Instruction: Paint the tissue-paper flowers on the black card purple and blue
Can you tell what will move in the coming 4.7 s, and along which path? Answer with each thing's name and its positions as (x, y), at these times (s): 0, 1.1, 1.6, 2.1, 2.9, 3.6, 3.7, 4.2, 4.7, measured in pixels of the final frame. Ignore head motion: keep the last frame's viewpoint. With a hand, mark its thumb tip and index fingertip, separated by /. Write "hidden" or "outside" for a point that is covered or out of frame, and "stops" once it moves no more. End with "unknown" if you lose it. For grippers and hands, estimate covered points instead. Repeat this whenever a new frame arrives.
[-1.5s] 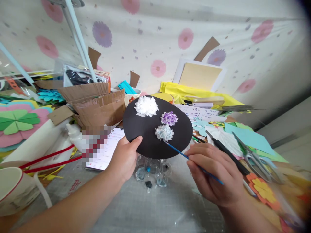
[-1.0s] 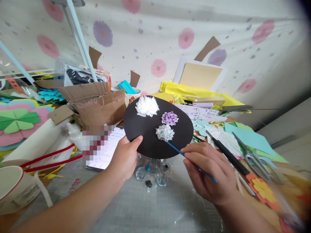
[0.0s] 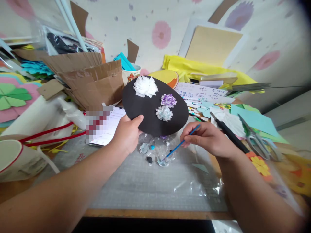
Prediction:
round black card with tissue-paper flowers: (155, 107) (159, 106) (157, 106) (157, 106) (157, 105) (159, 105) stops
thin blue paintbrush: (180, 144) (211, 119) (219, 121) (219, 116) (223, 119) (223, 115) (220, 116) (229, 114) (225, 116)
right hand: (183, 138)/(184, 139) (211, 119)/(210, 119) (217, 119)/(216, 121) (218, 115)/(216, 119) (222, 116)/(220, 119) (223, 114)/(222, 116) (224, 115)/(222, 118) (228, 112)/(227, 114) (230, 112)/(228, 116)

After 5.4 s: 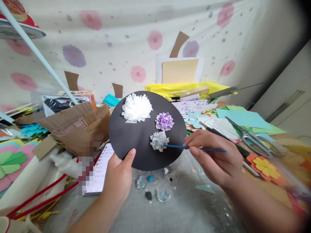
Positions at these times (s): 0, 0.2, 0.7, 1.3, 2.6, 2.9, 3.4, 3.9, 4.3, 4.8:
round black card with tissue-paper flowers: (147, 131) (148, 130) (147, 130) (148, 129) (152, 133) stops
thin blue paintbrush: (194, 148) (195, 146) (195, 148) (199, 146) (209, 140) (215, 139) (202, 148) (201, 151) (194, 151) (195, 156)
left hand: (135, 148)/(128, 136) (136, 148)/(127, 136) (135, 148)/(129, 136) (135, 148)/(129, 137) (136, 145)/(129, 130) (135, 144)/(128, 131) (136, 145)/(129, 131) (136, 147)/(130, 135) (136, 147)/(134, 138) (135, 147)/(136, 139)
right hand: (192, 147)/(190, 151) (193, 147)/(191, 149) (193, 149)/(189, 150) (198, 149)/(197, 150) (206, 140)/(207, 140) (214, 139)/(214, 140) (199, 149)/(198, 153) (196, 152)/(193, 151) (191, 155)/(188, 153) (191, 158)/(187, 157)

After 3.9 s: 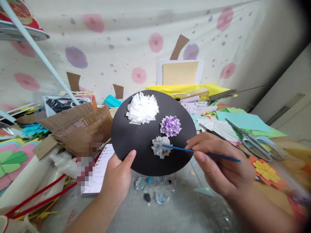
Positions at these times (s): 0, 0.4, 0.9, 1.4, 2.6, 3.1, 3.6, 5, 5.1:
round black card with tissue-paper flowers: (154, 133) (153, 132) (152, 133) (152, 133) hidden hidden (148, 130) (150, 131) (150, 131)
thin blue paintbrush: (199, 153) (192, 153) (194, 158) (196, 158) (183, 170) (175, 175) (200, 152) (193, 158) (188, 156)
left hand: (136, 148)/(130, 136) (135, 148)/(133, 139) stops
right hand: (194, 154)/(191, 153) (190, 156)/(186, 155) (190, 160)/(186, 159) (194, 160)/(190, 159) (183, 171)/(184, 174) (176, 175)/(177, 175) (197, 154)/(195, 152) (190, 161)/(185, 160) (189, 161)/(183, 159)

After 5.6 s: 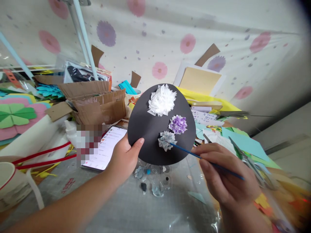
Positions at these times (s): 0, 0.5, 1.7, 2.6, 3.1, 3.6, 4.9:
round black card with tissue-paper flowers: (162, 125) (161, 125) hidden (162, 127) (163, 127) (161, 128) (157, 121)
thin blue paintbrush: (206, 160) (204, 167) (230, 146) (225, 141) (236, 144) (227, 143) (177, 167)
right hand: (199, 164)/(199, 161) (197, 166)/(195, 164) (231, 147)/(235, 146) (228, 141)/(231, 141) (236, 142)/(240, 144) (231, 142)/(233, 143) (178, 168)/(181, 166)

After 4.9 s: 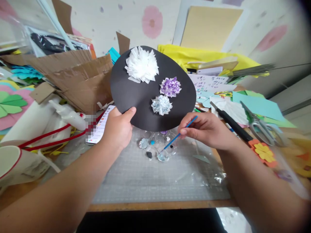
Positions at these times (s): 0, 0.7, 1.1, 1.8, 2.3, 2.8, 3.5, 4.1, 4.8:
round black card with tissue-paper flowers: (153, 89) (152, 90) (153, 94) (158, 93) (157, 93) (156, 92) (155, 93) stops
thin blue paintbrush: (178, 135) (200, 121) (232, 94) (232, 99) (236, 99) (236, 101) (240, 103) (231, 115) (222, 135)
left hand: (139, 107)/(135, 98) (137, 105)/(132, 95) (136, 104)/(131, 92) (139, 107)/(135, 94) (139, 106)/(133, 93) (138, 105)/(132, 92) stops
right hand: (179, 135)/(182, 133) (205, 113)/(205, 116) (248, 86)/(249, 91) (233, 95)/(235, 99) (236, 98)/(239, 99) (232, 101)/(237, 100) (233, 101)/(240, 101) (224, 115)/(229, 118) (216, 137)/(212, 139)

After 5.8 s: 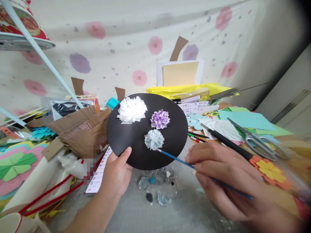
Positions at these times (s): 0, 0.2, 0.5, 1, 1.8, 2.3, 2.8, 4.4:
thin blue paintbrush: (203, 173) (197, 166) (203, 162) (200, 153) (205, 147) (205, 145) (206, 137) (206, 133)
left hand: (134, 146)/(126, 133) (134, 146)/(126, 133) (131, 145)/(125, 132) (130, 148)/(125, 137) (131, 148)/(128, 139) (132, 149)/(129, 139) unknown
right hand: (199, 171)/(189, 176) (199, 165)/(193, 171) (201, 160)/(194, 165) (199, 155)/(194, 155) (202, 151)/(201, 150) (199, 145)/(199, 145) (204, 136)/(203, 138) (209, 128)/(210, 130)

